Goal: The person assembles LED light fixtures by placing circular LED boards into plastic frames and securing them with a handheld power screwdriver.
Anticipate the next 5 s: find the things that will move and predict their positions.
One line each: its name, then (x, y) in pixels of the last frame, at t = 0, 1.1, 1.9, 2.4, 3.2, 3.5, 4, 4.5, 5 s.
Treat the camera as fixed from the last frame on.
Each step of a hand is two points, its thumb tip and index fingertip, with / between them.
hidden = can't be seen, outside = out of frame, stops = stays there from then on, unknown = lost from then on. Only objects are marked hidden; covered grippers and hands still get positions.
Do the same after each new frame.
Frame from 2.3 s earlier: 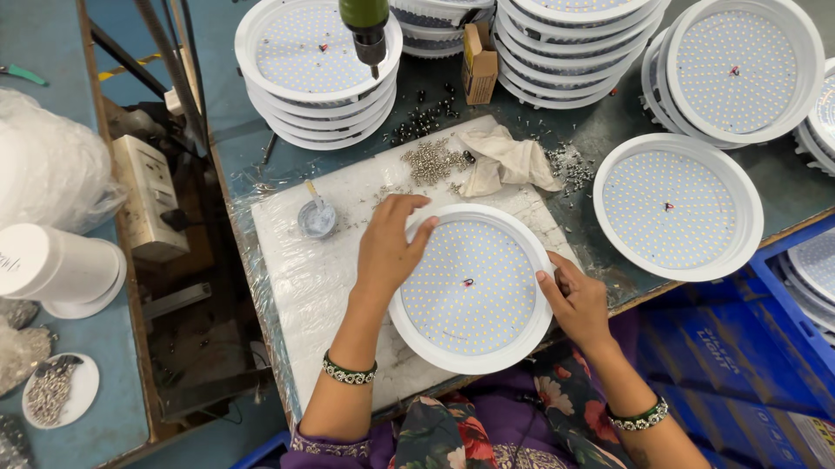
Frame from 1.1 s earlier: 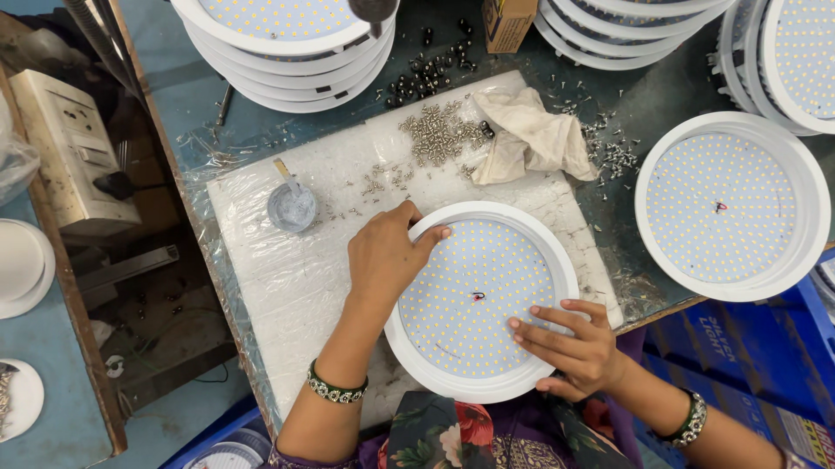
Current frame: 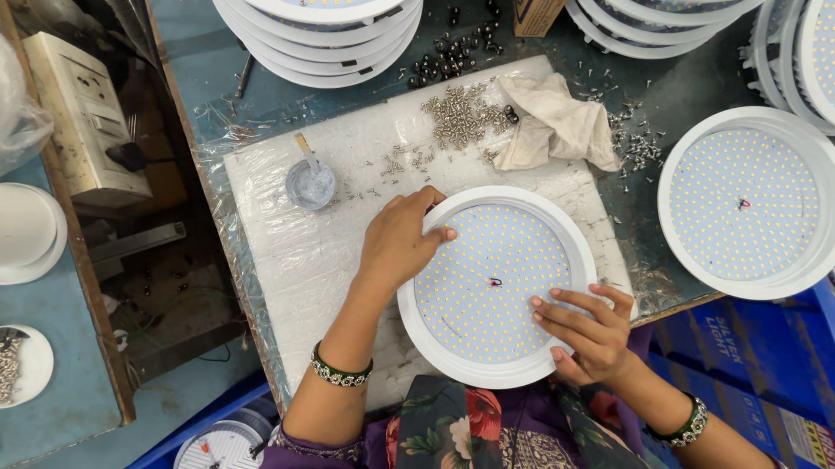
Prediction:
round white LED light fixture: (496, 287) (499, 290) (514, 289) (514, 291) (510, 289) (502, 292) stops
left hand: (456, 233)/(443, 210) (461, 219)/(447, 213) (479, 222)/(474, 212) (481, 226)/(476, 214) (482, 220)/(473, 210) (545, 340)/(529, 256) (515, 368)/(547, 287) (511, 367)/(547, 287) (519, 369)/(550, 286)
right hand: (555, 343)/(536, 310) (553, 336)/(550, 302) (595, 299)/(583, 275) (588, 277)/(574, 253) (591, 303)/(578, 278) (576, 319)/(559, 273) (578, 322)/(560, 274) stops

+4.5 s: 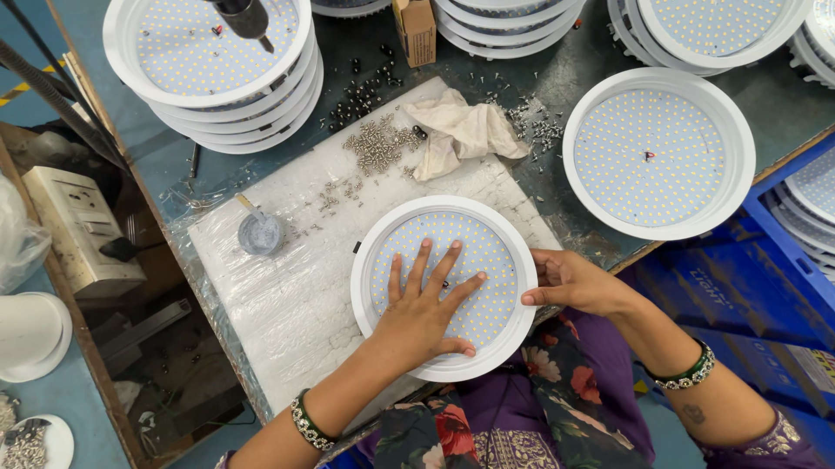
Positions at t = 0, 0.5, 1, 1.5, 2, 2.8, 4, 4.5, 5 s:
green power screwdriver: (240, 13) (240, 13) (240, 13) (240, 13) (240, 13) (240, 13) (240, 13) (240, 13) (320, 70)
pinch of small silver screws: hidden hidden hidden hidden hidden hidden (410, 280) (393, 263) (393, 263)
left hand: (471, 361)/(482, 278) (477, 361)/(483, 277) (476, 356)/(474, 274) (427, 322)/(424, 271) (425, 321)/(422, 270) (414, 284)/(408, 245) (414, 258)/(417, 252) (395, 274)/(400, 266) (399, 282)/(399, 273)
right hand: (522, 301)/(502, 260) (523, 301)/(502, 264) (524, 294)/(506, 263) (490, 321)/(487, 272) (483, 332)/(477, 278) (490, 326)/(486, 286) (523, 299)/(522, 278) (370, 112)/(374, 56) (241, 5)/outside

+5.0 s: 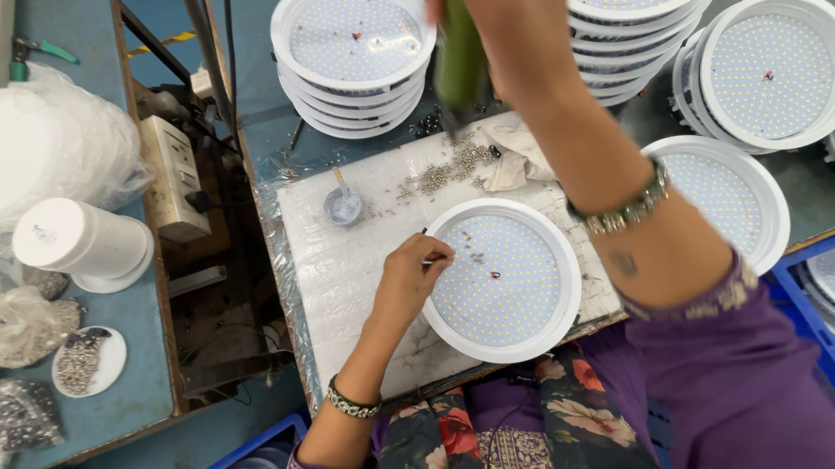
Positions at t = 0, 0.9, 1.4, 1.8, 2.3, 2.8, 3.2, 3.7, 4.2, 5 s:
green power screwdriver: (459, 52) (662, 212) (622, 216) (615, 214) (607, 210) (603, 210) (594, 207) (586, 201) (585, 204) (598, 205)
left hand: (448, 262)/(449, 254) (496, 286)/(492, 251) (507, 267)/(508, 223) (504, 264)/(512, 224) (504, 260)/(505, 221) (506, 261)/(506, 224) (503, 308)/(497, 262) stops
right hand: outside (581, 253)/(575, 216) (559, 243)/(569, 208) (554, 238)/(564, 205) (546, 237)/(555, 205) (543, 234)/(552, 205) (535, 235)/(542, 207) (527, 230)/(536, 203) (525, 233)/(533, 208) (535, 233)/(544, 206)

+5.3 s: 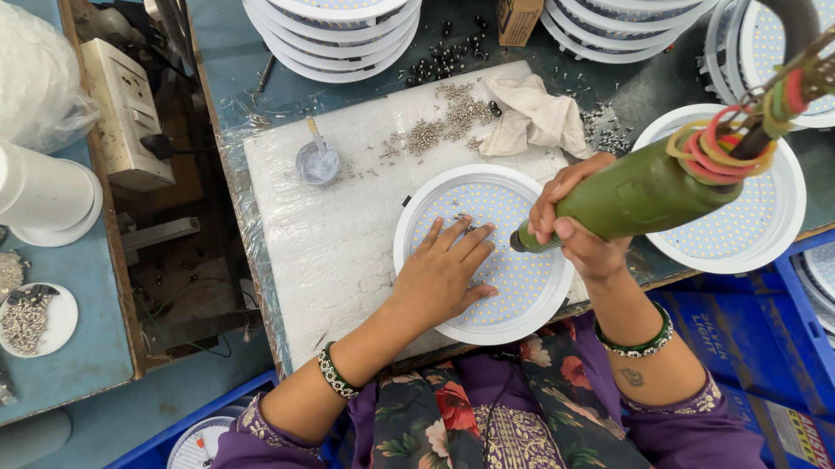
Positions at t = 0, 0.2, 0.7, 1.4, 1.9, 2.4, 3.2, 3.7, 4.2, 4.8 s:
green power screwdriver: (629, 195) (642, 195) (651, 195) (645, 211) (638, 207) (616, 185) (605, 185) (606, 191) (699, 183) (735, 179)
right hand: (556, 223)/(567, 188) (562, 225)/(571, 189) (569, 230)/(577, 192) (565, 239)/(571, 199) (561, 235)/(567, 196) (546, 216)/(555, 185) (539, 214)/(548, 184) (539, 216)/(549, 189) (611, 212)/(617, 181) (651, 212)/(659, 174)

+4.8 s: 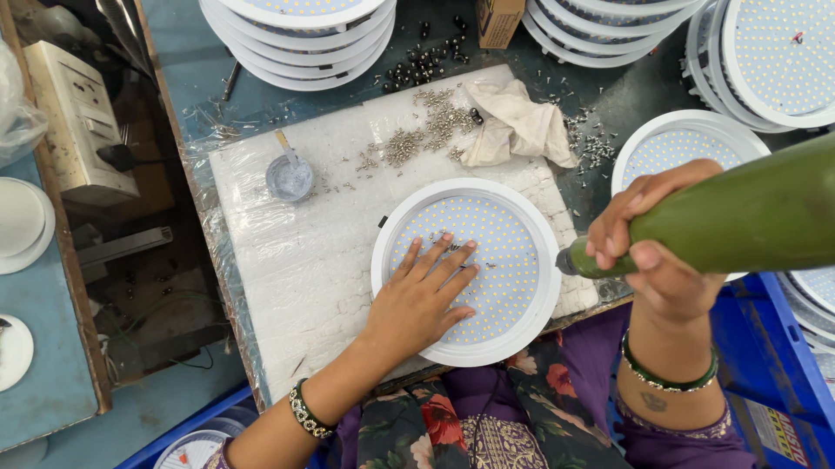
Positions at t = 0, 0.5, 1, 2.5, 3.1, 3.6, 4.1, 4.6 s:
green power screwdriver: (724, 219) (770, 218) (758, 214) (699, 263) (684, 267) (614, 276) (595, 289) (566, 296)
left hand: (471, 316)/(475, 269) (466, 319)/(476, 270) (467, 317)/(475, 268) (481, 283)/(469, 257) (481, 286)/(471, 259) (469, 292)/(471, 260) (467, 295)/(473, 262) (455, 325)/(463, 287)
right hand: (636, 251)/(645, 207) (674, 243)/(689, 194) (667, 241)/(678, 197) (620, 298)/(602, 243) (619, 302)/(603, 251) (536, 305)/(537, 256) (517, 315)/(523, 268) (494, 324)/(504, 276)

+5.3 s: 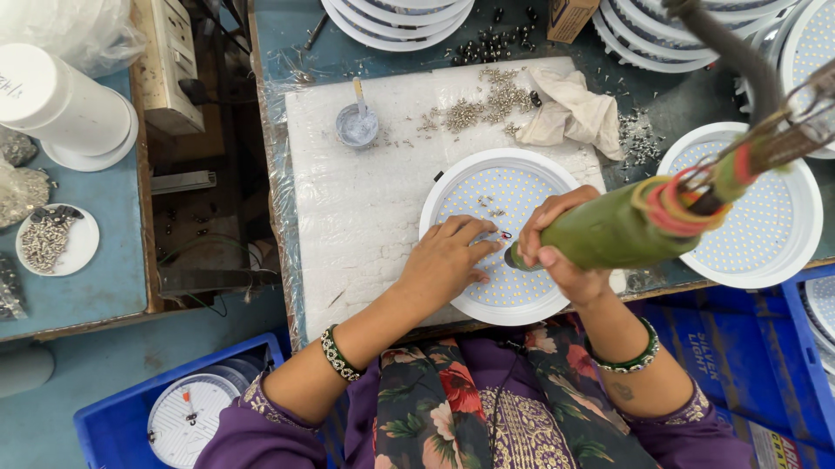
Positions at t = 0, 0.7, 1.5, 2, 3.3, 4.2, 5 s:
green power screwdriver: (609, 231) (714, 182) (696, 158) (681, 149) (617, 123) (691, 144) (680, 162)
left hand: (483, 284)/(500, 248) (490, 208)/(497, 200) (508, 222)/(510, 195) (508, 205)/(512, 170) (503, 193)/(507, 163) (490, 234)/(496, 223) (502, 251)/(488, 238)
right hand: (538, 251)/(550, 216) (631, 208)/(638, 181) (620, 182)/(617, 153) (593, 173)/(601, 146) (546, 153)/(554, 129) (591, 190)/(591, 160) (592, 198)/(589, 168)

